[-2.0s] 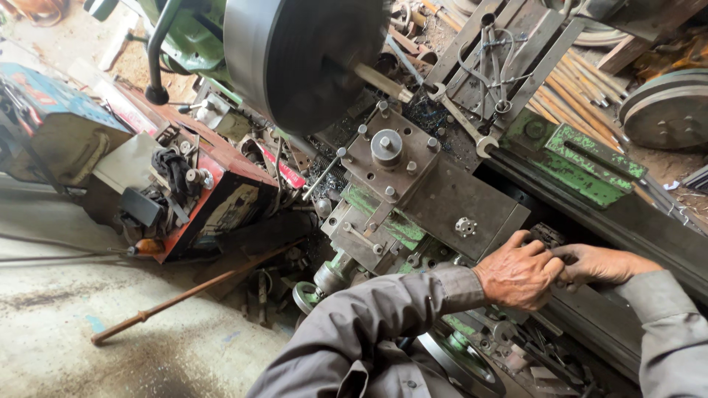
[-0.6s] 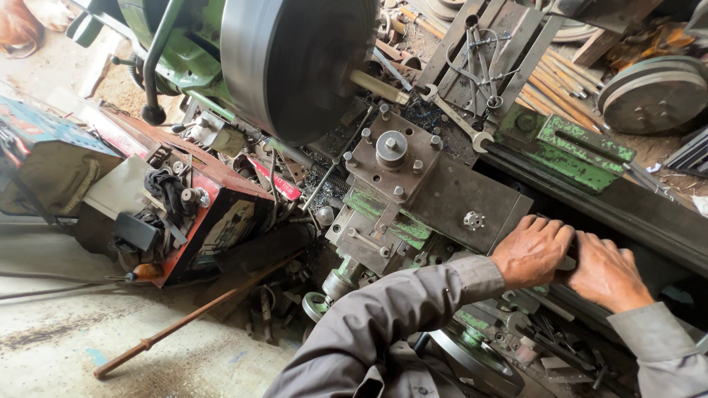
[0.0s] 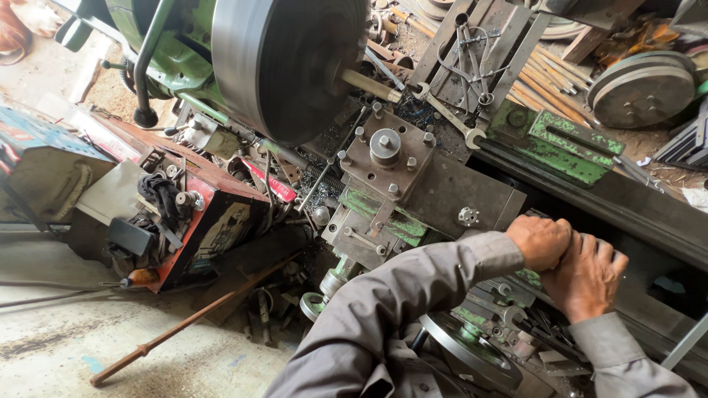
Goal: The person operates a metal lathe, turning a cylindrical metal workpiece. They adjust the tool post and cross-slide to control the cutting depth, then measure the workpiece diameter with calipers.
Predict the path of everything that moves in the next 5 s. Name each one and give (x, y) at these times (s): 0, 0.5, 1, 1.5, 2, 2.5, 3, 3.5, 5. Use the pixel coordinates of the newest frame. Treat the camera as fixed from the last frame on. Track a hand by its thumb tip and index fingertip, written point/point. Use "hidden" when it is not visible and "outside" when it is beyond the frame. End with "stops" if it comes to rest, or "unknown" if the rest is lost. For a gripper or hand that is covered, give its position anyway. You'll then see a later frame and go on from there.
left hand: (554, 259)/(553, 238) (558, 255)/(550, 240) (547, 261)/(547, 243) (550, 272)/(551, 248) (542, 265)/(556, 243) (535, 273)/(550, 254) (544, 262)/(549, 238) (552, 254)/(551, 239) (542, 256)/(564, 216)
right hand: (548, 261)/(575, 230) (555, 264)/(553, 243) (562, 262)/(543, 258) (552, 278)/(537, 259) (540, 279)/(537, 250) (535, 277)/(543, 255) (536, 286)/(532, 259) (560, 240)/(537, 245) (547, 264)/(541, 252)

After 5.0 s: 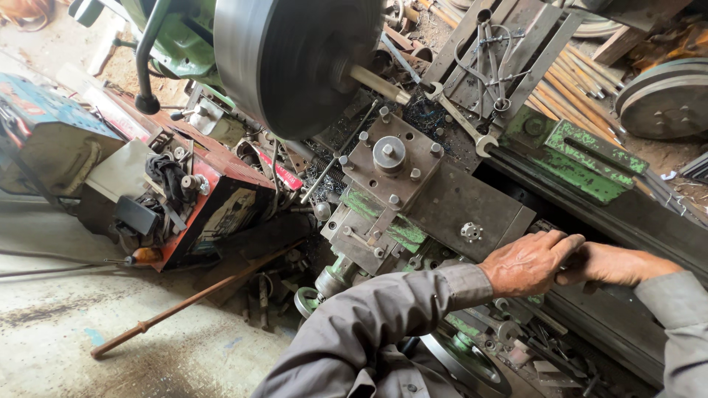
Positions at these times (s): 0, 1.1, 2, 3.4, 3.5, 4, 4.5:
steel ball-crank handle: (569, 263) (565, 273) (566, 279) stops
left hand: (551, 273)/(579, 234) (547, 276)/(574, 233) (556, 268)/(558, 255) (547, 287)/(555, 268) (546, 291)/(554, 269) (545, 289)/(549, 277) (555, 294)/(563, 233)
right hand: (556, 279)/(552, 265) (574, 284)/(582, 257) (581, 272)/(590, 242) (559, 295)/(546, 275) (556, 296)/(543, 276) (538, 298)/(550, 261) (537, 296)/(559, 252)

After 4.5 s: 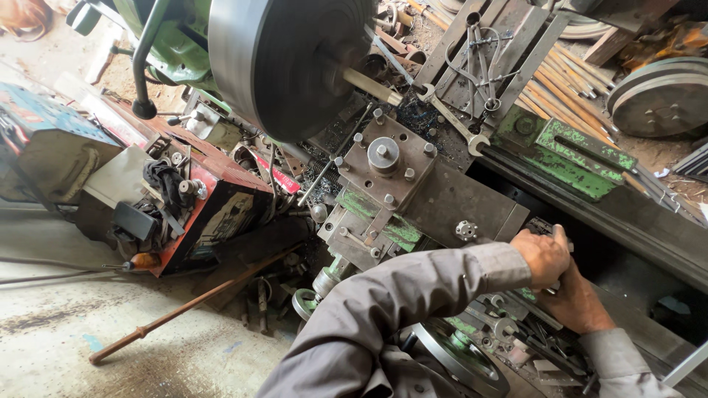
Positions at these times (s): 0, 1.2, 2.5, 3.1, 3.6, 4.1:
steel ball-crank handle: (555, 276) (554, 269) (561, 260) (557, 268) (554, 280) (550, 278)
left hand: (549, 288)/(554, 228) (536, 268)/(539, 258) (565, 272)/(549, 250) (544, 262)/(549, 232) (539, 280)/(549, 239) (543, 270)/(547, 252)
right hand: (531, 292)/(551, 247) (560, 254)/(543, 269) (550, 282)/(546, 257) (572, 274)/(568, 254) (565, 280)/(568, 254) (563, 276)/(569, 263)

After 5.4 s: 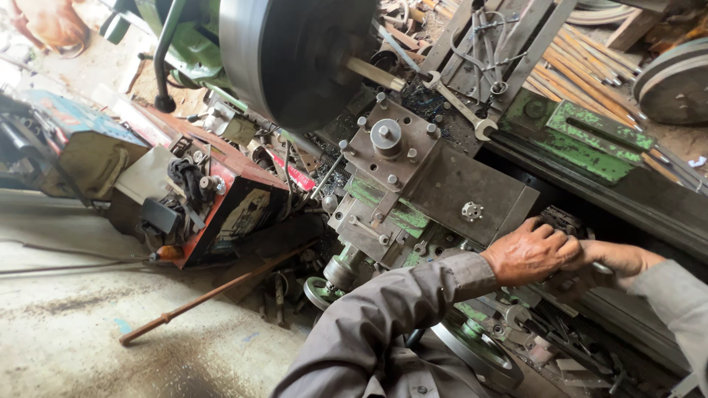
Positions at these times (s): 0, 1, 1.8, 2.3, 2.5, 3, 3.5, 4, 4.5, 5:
steel ball-crank handle: (586, 263) (561, 258) (559, 254) (559, 256) (558, 255) (558, 252) (558, 257) (553, 249) (552, 241) (554, 243)
small green handwheel: (322, 294) (322, 294) (330, 297) (329, 296) (329, 295) (329, 295) (330, 291) (330, 293) (332, 290) (322, 278)
left hand: (555, 261)/(565, 245) (558, 268)/(565, 250) (329, 314)/(321, 288) (322, 311)/(325, 283) (320, 311)/(324, 285) (322, 310)/(323, 285) (336, 316)/(316, 293) (335, 316)/(315, 290) (335, 314)/(314, 284) (403, 302)/(395, 280)
right hand: (566, 261)/(546, 261) (559, 278)/(549, 243) (537, 279)/(559, 244) (535, 276)/(569, 237) (534, 276)/(566, 235) (546, 262)/(572, 229) (563, 272)/(560, 247) (541, 263)/(579, 224) (535, 262)/(571, 222) (542, 257)/(565, 225)

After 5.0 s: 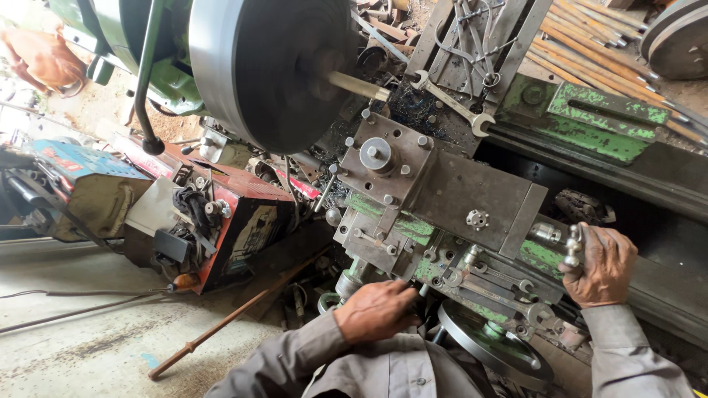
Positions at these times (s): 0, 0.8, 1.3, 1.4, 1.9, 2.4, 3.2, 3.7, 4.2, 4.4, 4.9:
steel ball-crank handle: (573, 247) (582, 249) hidden hidden hidden hidden (592, 269) (599, 267) (598, 262) hidden hidden
left hand: (417, 324)/(407, 300) (553, 300)/(586, 273) (571, 276)/(599, 240) (571, 274)/(601, 238) (575, 262)/(610, 229) (584, 253)/(592, 222) (576, 266)/(573, 241) (588, 274)/(585, 249) (588, 267)/(602, 210) (583, 266)/(607, 221) (578, 278)/(600, 241)
right hand: (562, 263)/(584, 225) (576, 249)/(579, 248) (576, 254)/(589, 253) (582, 250)/(589, 250) (588, 249)/(583, 249) (591, 242)/(577, 230) (582, 291)/(595, 236) (588, 277)/(593, 248) (602, 272)/(601, 246) (614, 266)/(611, 256) (610, 264)/(606, 258)

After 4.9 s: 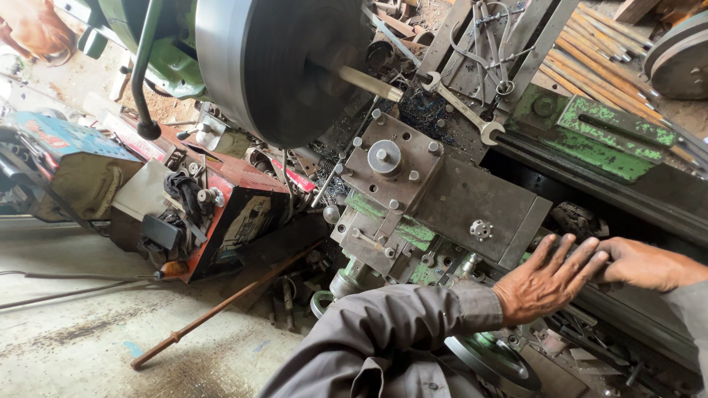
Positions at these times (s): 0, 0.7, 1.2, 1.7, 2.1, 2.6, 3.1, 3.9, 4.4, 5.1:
left hand: (573, 290)/(599, 255) (582, 272)/(598, 238) (581, 264)/(591, 227) (581, 285)/(579, 275) (567, 282)/(578, 275) (561, 278)/(571, 274) (575, 279)/(610, 243) (579, 271)/(598, 235) (582, 267)/(585, 232) (577, 285)/(583, 271)
right hand: (601, 276)/(597, 270) (594, 273)/(586, 268) (598, 232)/(605, 223) (570, 264)/(585, 266) (552, 263)/(592, 247) (566, 267)/(580, 265) (574, 264)/(580, 267) (587, 270)/(582, 265) (588, 277)/(606, 254) (579, 281)/(590, 251)

